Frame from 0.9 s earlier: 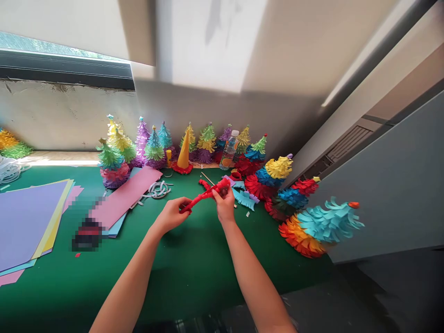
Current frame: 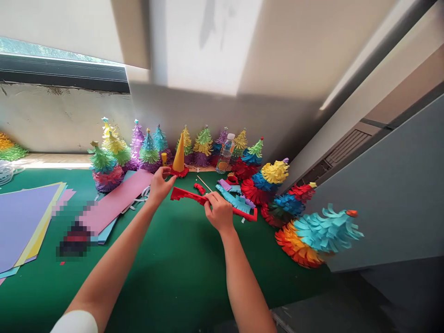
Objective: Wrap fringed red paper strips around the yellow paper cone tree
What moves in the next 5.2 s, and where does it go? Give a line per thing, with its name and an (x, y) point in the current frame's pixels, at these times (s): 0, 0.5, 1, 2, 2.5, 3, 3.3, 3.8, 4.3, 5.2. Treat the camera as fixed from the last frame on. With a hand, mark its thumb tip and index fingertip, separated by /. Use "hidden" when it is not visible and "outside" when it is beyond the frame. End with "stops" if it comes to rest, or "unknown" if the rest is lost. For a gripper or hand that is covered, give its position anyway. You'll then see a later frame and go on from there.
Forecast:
yellow paper cone with red fringe base: (179, 158) (181, 151) (181, 189) (179, 201) stops
long red fringed paper strip: (198, 199) (214, 190) (208, 191) (181, 225) (180, 225) (179, 223) (179, 224) (176, 227) (177, 222) (175, 231)
left hand: (176, 177)/(172, 170) (185, 156)/(180, 147) (185, 197)/(180, 184) (167, 228)/(172, 224) (170, 224)/(169, 223) (168, 222)/(171, 220) (168, 222)/(170, 221) (167, 223)/(174, 222) (167, 217)/(174, 212) (168, 222)/(172, 224)
right hand: (208, 200)/(202, 199) (224, 194)/(220, 194) (218, 194)/(212, 191) (192, 220)/(192, 223) (191, 222)/(195, 223) (189, 220)/(185, 213) (189, 219)/(187, 219) (185, 223)/(184, 225) (188, 220)/(183, 219) (184, 231)/(184, 232)

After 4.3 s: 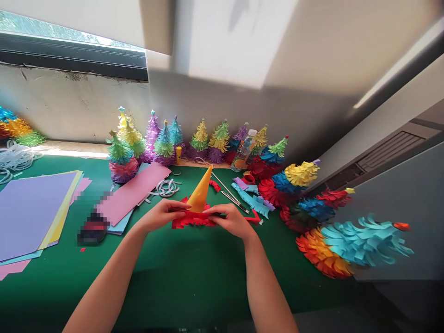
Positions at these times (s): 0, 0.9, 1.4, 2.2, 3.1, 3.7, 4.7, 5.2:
long red fringed paper strip: (196, 218) (195, 228) (198, 233) (195, 217) (195, 217) (195, 216) (197, 218) (195, 220)
left hand: (187, 214)/(193, 208) (189, 219)/(191, 220) (187, 219)/(190, 219) (176, 208)/(191, 202) (182, 203)/(188, 198) (180, 200)/(185, 201) (187, 203)/(186, 204) (188, 203)/(188, 205)
right hand: (208, 217)/(202, 216) (205, 229)/(203, 230) (212, 236)/(206, 235) (205, 217)/(210, 219) (204, 215)/(205, 212) (205, 214)/(206, 212) (210, 217)/(201, 200) (207, 219)/(200, 202)

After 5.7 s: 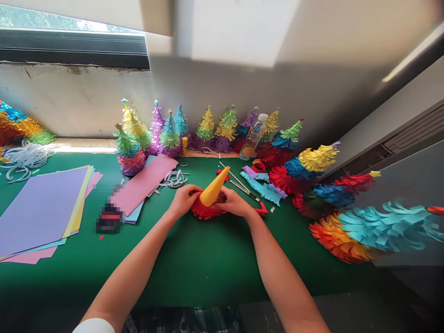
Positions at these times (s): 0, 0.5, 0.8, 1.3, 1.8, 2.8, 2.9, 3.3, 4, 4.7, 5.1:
yellow paper cone with red fringe base: (212, 191) (212, 186) (212, 187) (212, 188) (211, 187) (207, 192) (207, 193) (208, 196) (205, 183) (201, 187) (201, 189)
left hand: (198, 193)/(203, 193) (207, 199)/(207, 190) (205, 202)/(207, 192) (205, 203)/(208, 193) (210, 204)/(208, 194) (206, 210)/(208, 199) (206, 211)/(208, 200) (205, 212)/(208, 196) (210, 202)/(206, 190) (203, 205)/(205, 194) (205, 206)/(205, 197)
right hand: (211, 207)/(208, 193) (211, 204)/(207, 192) (212, 205)/(207, 194) (216, 204)/(207, 193) (213, 205)/(208, 195) (219, 207)/(216, 207) (221, 207)/(216, 207) (218, 208)/(216, 210) (214, 203)/(210, 200) (216, 204)/(215, 204) (218, 204)/(214, 201)

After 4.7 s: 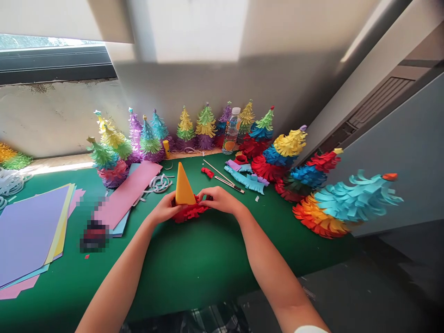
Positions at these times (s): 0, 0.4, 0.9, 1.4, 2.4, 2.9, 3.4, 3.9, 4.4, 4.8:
yellow paper cone with red fringe base: (184, 189) (183, 191) (185, 195) (187, 194) (209, 186) (205, 217) (205, 191) (202, 170) (193, 179) (186, 184)
long red fringed paper strip: (189, 211) (188, 213) (188, 214) (188, 213) (186, 197) (183, 200) (181, 195) (190, 188) (187, 199) (188, 206)
left hand: (187, 207)/(189, 195) (188, 208)/(189, 198) (188, 211)/(190, 201) (186, 209)/(190, 194) (165, 189)/(168, 185) (166, 190)/(167, 185) (162, 188)/(164, 184) (160, 187)/(162, 185) (166, 190)/(165, 184) (190, 204)/(185, 184)
right hand: (200, 203)/(199, 203) (202, 203)/(198, 200) (199, 203)/(195, 204) (200, 202)/(195, 201) (204, 195)/(204, 190) (202, 196)/(200, 200) (205, 196)/(202, 196) (203, 192)/(206, 190) (198, 198)/(200, 197) (191, 205)/(193, 205)

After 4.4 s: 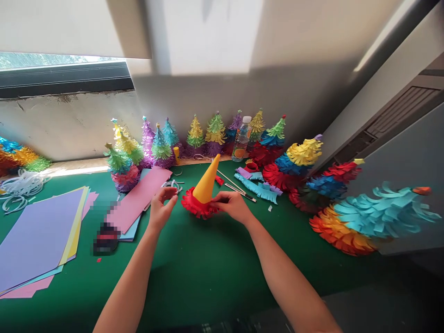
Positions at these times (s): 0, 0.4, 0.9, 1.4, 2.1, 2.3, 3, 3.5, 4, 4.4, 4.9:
yellow paper cone with red fringe base: (205, 186) (198, 191) (195, 190) (193, 189) (195, 185) (195, 186) (195, 187) (196, 187) (199, 191) (197, 187) (232, 170)
long red fringed paper strip: (199, 205) (200, 213) (199, 214) (199, 209) (199, 204) (199, 206) (199, 207) (196, 212) (189, 195) (187, 194) (189, 205)
short red fringed paper piece: hidden hidden hidden hidden hidden hidden hidden hidden (236, 199) (250, 206) (250, 206)
left hand: (179, 195)/(177, 190) (202, 211)/(197, 191) (199, 211)/(196, 193) (197, 207)/(194, 190) (194, 208)/(202, 200) (197, 208)/(202, 208) (196, 210)/(199, 213) (195, 217)/(197, 212) (191, 223)/(201, 221) (182, 211)/(189, 207) (176, 210)/(183, 211)
right hand: (210, 205)/(212, 204) (203, 212)/(204, 212) (206, 212)/(203, 211) (208, 205)/(201, 206) (207, 204)/(203, 207) (205, 206)/(202, 209) (204, 209)/(201, 210) (201, 212)/(200, 218) (241, 193)/(236, 194) (204, 202)/(208, 180) (224, 181)/(232, 175)

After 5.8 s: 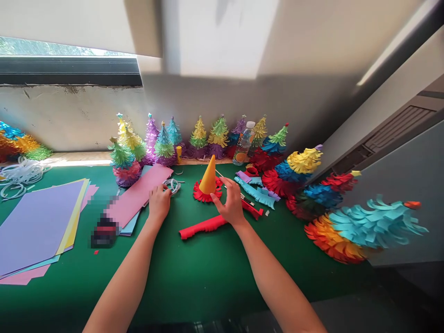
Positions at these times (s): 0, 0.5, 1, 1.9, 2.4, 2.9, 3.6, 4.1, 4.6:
white double-sided tape strip: (169, 186) (168, 176) (168, 182) (192, 187) (192, 187) (191, 192) (195, 188) (196, 190) (195, 196)
left hand: (170, 194)/(172, 196) (171, 188)/(173, 187) (167, 187)/(167, 185) (193, 199)/(192, 197) (198, 204)/(199, 200) (194, 202)/(194, 195) (196, 206)/(201, 209) (195, 209)/(203, 208) (190, 202)/(194, 206)
right hand: (213, 194)/(219, 177) (208, 199)/(206, 189) (202, 203)/(199, 201) (198, 202)/(196, 194) (200, 201)/(196, 198) (200, 200)/(201, 190) (206, 200)/(204, 196) (207, 198)/(206, 199) (214, 194)/(210, 194)

